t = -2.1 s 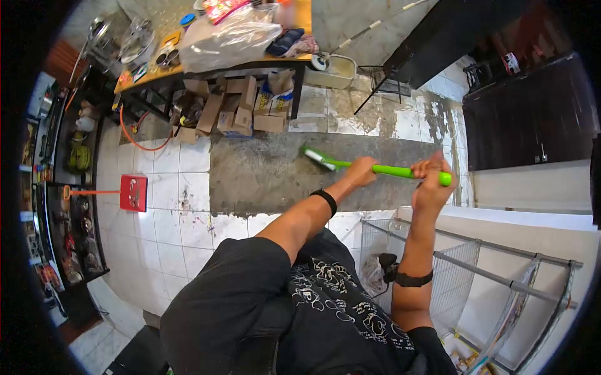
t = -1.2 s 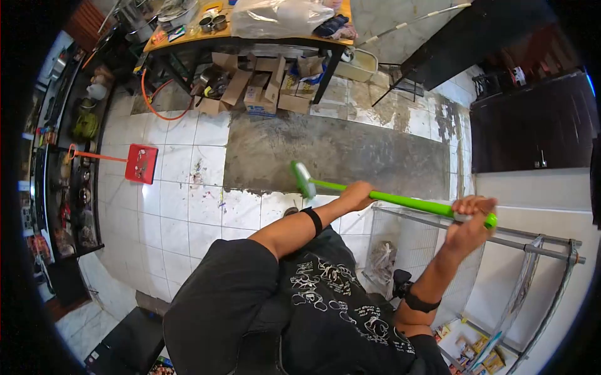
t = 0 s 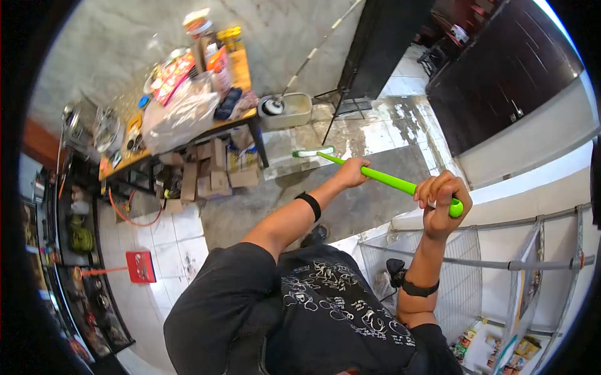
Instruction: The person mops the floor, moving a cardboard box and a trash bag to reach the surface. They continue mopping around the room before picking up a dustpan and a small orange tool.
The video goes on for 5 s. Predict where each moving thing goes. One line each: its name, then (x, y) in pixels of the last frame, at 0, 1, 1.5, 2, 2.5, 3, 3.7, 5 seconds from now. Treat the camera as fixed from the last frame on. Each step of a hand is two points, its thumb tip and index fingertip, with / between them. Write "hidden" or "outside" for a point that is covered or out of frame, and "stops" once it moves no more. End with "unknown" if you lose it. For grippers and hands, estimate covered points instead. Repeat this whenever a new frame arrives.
green broom: (372, 173) (425, 122) (433, 139) (408, 198) (341, 238) (348, 207) (317, 269) (331, 339)
left hand: (370, 176)/(365, 173) (402, 142)/(403, 143) (419, 153)/(422, 154) (386, 217)/(385, 215) (327, 237)/(330, 241) (339, 203)/(345, 205) (311, 260)/(316, 257) (327, 321)/(329, 320)
right hand: (446, 188)/(440, 195) (464, 91)/(460, 99) (457, 127)/(451, 133) (461, 208)/(438, 208) (350, 261)/(333, 252) (345, 239)/(335, 237) (294, 321)/(279, 309) outside/(307, 366)

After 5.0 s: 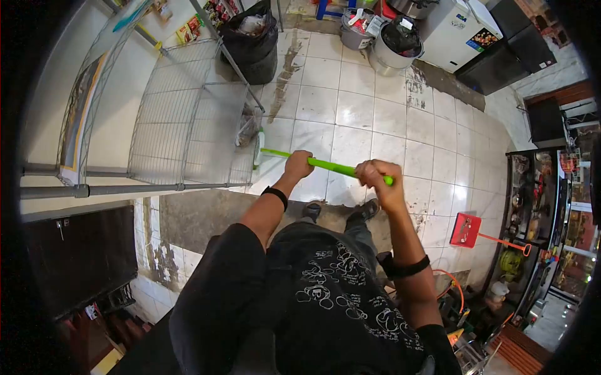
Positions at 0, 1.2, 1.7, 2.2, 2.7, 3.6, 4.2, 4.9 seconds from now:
green broom: (319, 163) (388, 128) (384, 108) (366, 125) (382, 120) (366, 116) (405, 105) (339, 12)
left hand: (314, 163)/(312, 163) (371, 142)/(367, 140) (371, 119)/(366, 114) (355, 135)/(349, 129) (367, 133)/(362, 130) (357, 128)/(349, 123) (392, 121)/(386, 121) (325, 29)/(322, 29)
right hand: (368, 166)/(366, 182) (441, 103)/(441, 114) (436, 104)/(436, 112) (407, 121)/(408, 126) (429, 91)/(430, 101) (413, 99)/(415, 109) (440, 51)/(444, 61) outside

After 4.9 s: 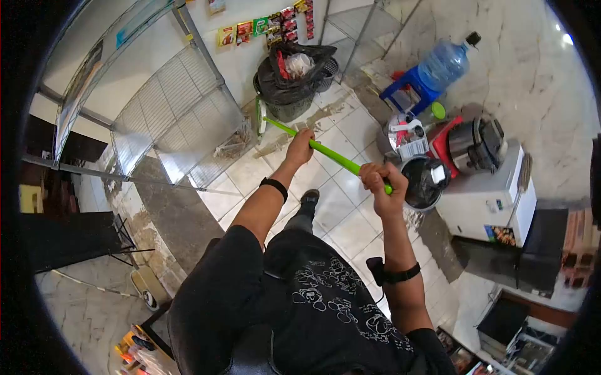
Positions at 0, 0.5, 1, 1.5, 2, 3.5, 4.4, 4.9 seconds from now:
green broom: (319, 147) (306, 97) (300, 72) (335, 84) (302, 128) (344, 135) (287, 228) (338, 149)
left hand: (316, 141)/(312, 140) (302, 105)/(299, 107) (297, 77)/(292, 83) (326, 97)/(323, 99) (296, 132)/(296, 134) (340, 132)/(338, 131) (282, 211)/(281, 211) (328, 141)/(327, 138)
right hand: (372, 173)/(372, 181) (333, 71)/(336, 82) (328, 53)/(332, 58) (360, 39)/(367, 43) (352, 74)/(355, 82) (381, 107)/(379, 109) (289, 238)/(287, 240) (398, 114)/(388, 117)

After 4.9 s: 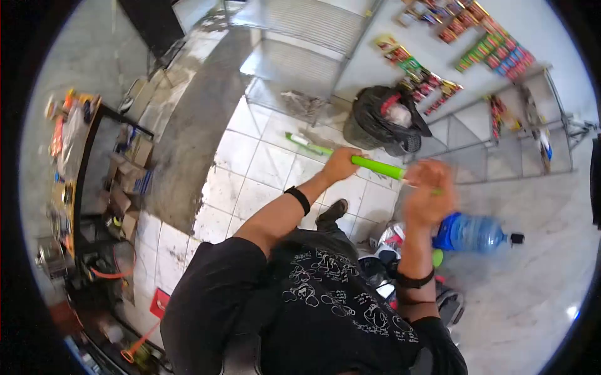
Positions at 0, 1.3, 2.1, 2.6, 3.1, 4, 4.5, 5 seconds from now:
green broom: (362, 162) (469, 212) (467, 197) (471, 179) (441, 149) (371, 153) (256, 91) (221, 75)
large trash bin with black bag: (383, 119) (383, 119) (383, 119) (383, 119) (385, 124) (313, 151) (223, 120) (160, 105)
left hand: (359, 161)/(361, 159) (444, 216)/(443, 214) (457, 206)/(456, 202) (368, 132)/(365, 132) (351, 133)/(349, 133) (270, 142)/(268, 143) (182, 129)/(183, 132) (172, 115)/(171, 120)
right hand: (430, 164)/(421, 164) (524, 231)/(516, 229) (494, 192)/(496, 192) (501, 184)/(498, 188) (479, 152)/(474, 158) (414, 126)/(409, 140) (270, 50)/(274, 60) (223, 36)/(229, 46)

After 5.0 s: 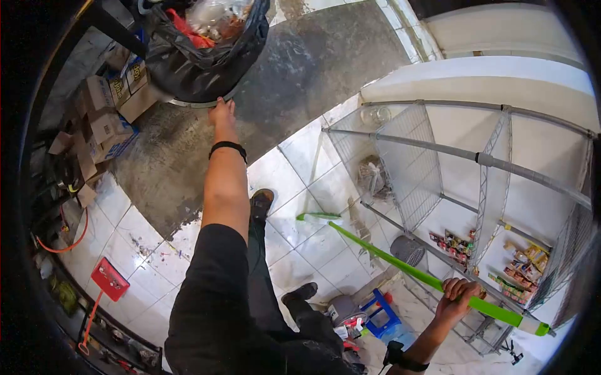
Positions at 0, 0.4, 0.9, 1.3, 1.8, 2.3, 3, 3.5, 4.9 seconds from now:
green broom: (408, 269) (433, 317) outside (426, 355) (444, 334) (446, 323) (446, 325) (447, 319) (439, 342)
left hand: (221, 97)/(213, 100) (359, 256)/(367, 230) (390, 338)/(388, 336) (418, 333)/(418, 331) (430, 319)/(428, 315) (434, 310)/(433, 308) (433, 311)/(432, 308) (436, 305)/(436, 302) (423, 331)/(423, 329)
right hand: (478, 286)/(462, 294) (478, 329)/(468, 332) outside outside (458, 360)/(451, 364) (459, 345)/(454, 348) (462, 346)/(456, 349) (458, 342)/(453, 345) (457, 362)/(454, 362)

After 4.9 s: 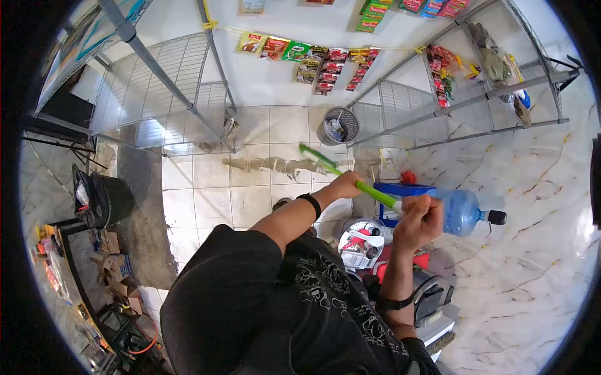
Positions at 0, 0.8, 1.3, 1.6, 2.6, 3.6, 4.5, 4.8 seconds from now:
green broom: (364, 187) (343, 267) (359, 268) (332, 281) (418, 209) (371, 172) (200, 175) (171, 173)
small gray mesh wastebasket: (338, 127) (338, 127) (338, 127) (338, 127) (338, 127) (317, 133) (131, 192) (131, 192)
left hand: (362, 190)/(359, 187) (341, 242)/(336, 243) (357, 247)/(358, 244) (331, 266)/(328, 263) (352, 172)/(347, 171) (308, 144)/(305, 146) (159, 199)/(159, 204) (182, 187)/(179, 181)
right hand: (426, 196)/(418, 204) (419, 293)/(412, 296) (410, 304)/(405, 305) (414, 278)/(408, 282) (446, 212)/(443, 218) (406, 175)/(400, 182) (191, 151)/(201, 161) (167, 155)/(173, 164)

